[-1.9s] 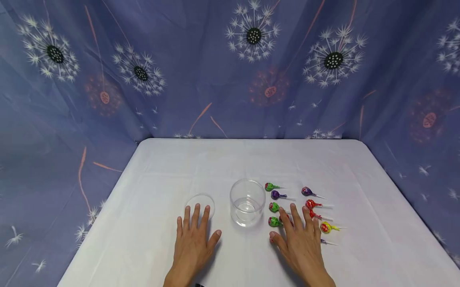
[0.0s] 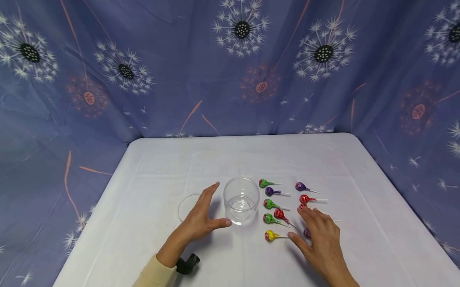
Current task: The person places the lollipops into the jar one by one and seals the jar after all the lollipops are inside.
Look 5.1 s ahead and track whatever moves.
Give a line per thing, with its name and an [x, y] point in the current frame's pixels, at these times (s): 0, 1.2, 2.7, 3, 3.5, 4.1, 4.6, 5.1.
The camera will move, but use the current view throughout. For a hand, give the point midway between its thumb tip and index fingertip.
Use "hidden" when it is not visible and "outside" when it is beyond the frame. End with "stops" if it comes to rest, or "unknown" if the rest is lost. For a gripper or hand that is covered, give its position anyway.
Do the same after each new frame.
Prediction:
purple lollipop: [307, 233] [307, 233] [311, 234] [311, 233] [308, 226] [286, 202] [259, 188] [245, 188]
left hand: [230, 204] [242, 198] stops
right hand: [298, 224] [323, 237] [326, 237] [326, 238] [324, 230] [302, 205] [276, 189] [259, 186]

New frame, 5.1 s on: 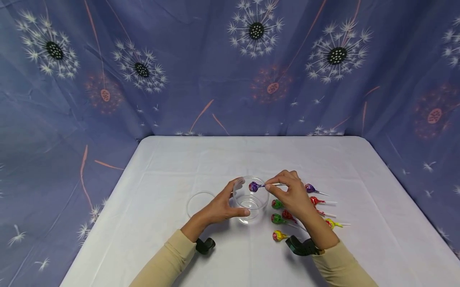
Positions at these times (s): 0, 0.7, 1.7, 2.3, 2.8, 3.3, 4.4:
purple lollipop: [256, 187] [249, 194] [248, 205] stops
right hand: [269, 186] [257, 191] [253, 194] [270, 187] [298, 190] [331, 202] [348, 225]

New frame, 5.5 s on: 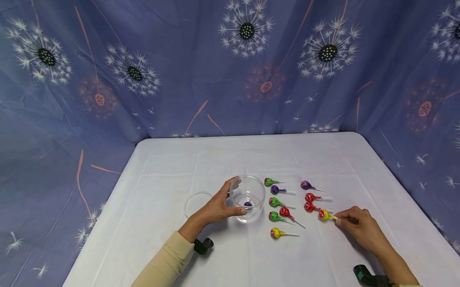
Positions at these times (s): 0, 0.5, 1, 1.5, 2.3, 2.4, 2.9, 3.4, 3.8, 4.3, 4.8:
yellow lollipop: [326, 215] [312, 199] [287, 186] [264, 182] [245, 193] [245, 194] [244, 195] [244, 199] stops
right hand: [340, 219] [327, 204] [302, 191] [279, 181] [253, 188] [251, 189] [249, 190] [253, 187] [276, 185] [305, 189] [323, 199]

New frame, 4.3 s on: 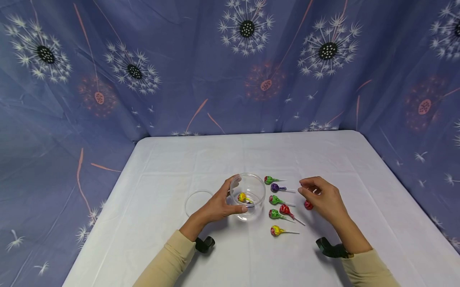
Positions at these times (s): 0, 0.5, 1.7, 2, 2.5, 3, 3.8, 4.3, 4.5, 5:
red lollipop: [308, 205] [308, 205] [312, 206] [312, 205] [310, 203] [301, 194] [267, 185] [251, 189] [247, 191] [244, 195]
right hand: [305, 187] [323, 197] [329, 210] [328, 210] [328, 207] [319, 198] [286, 184] [265, 184] [260, 186] [253, 188]

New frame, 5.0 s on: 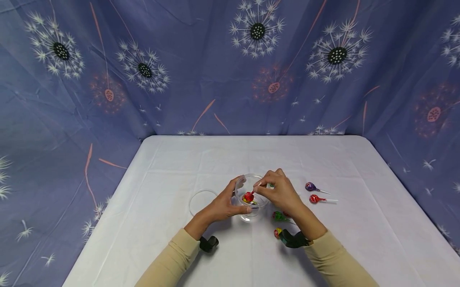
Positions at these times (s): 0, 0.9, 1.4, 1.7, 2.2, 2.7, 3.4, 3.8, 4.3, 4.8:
right hand: [258, 189] [257, 190] [280, 182] [294, 181] [310, 186] [327, 190] [334, 201] [335, 204] [335, 204] [335, 195]

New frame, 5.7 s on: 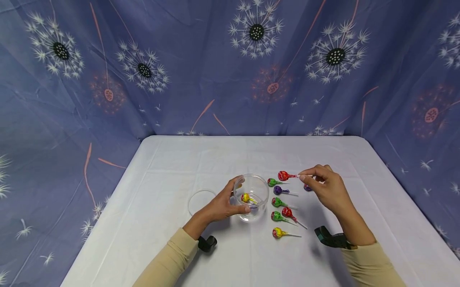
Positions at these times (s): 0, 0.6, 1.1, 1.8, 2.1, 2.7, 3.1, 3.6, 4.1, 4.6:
red lollipop: [285, 176] [259, 181] [252, 191] [249, 201] stops
right hand: [304, 176] [275, 177] [259, 184] [254, 189] [257, 188] [287, 183] [306, 183] [322, 184] [326, 188] [326, 191]

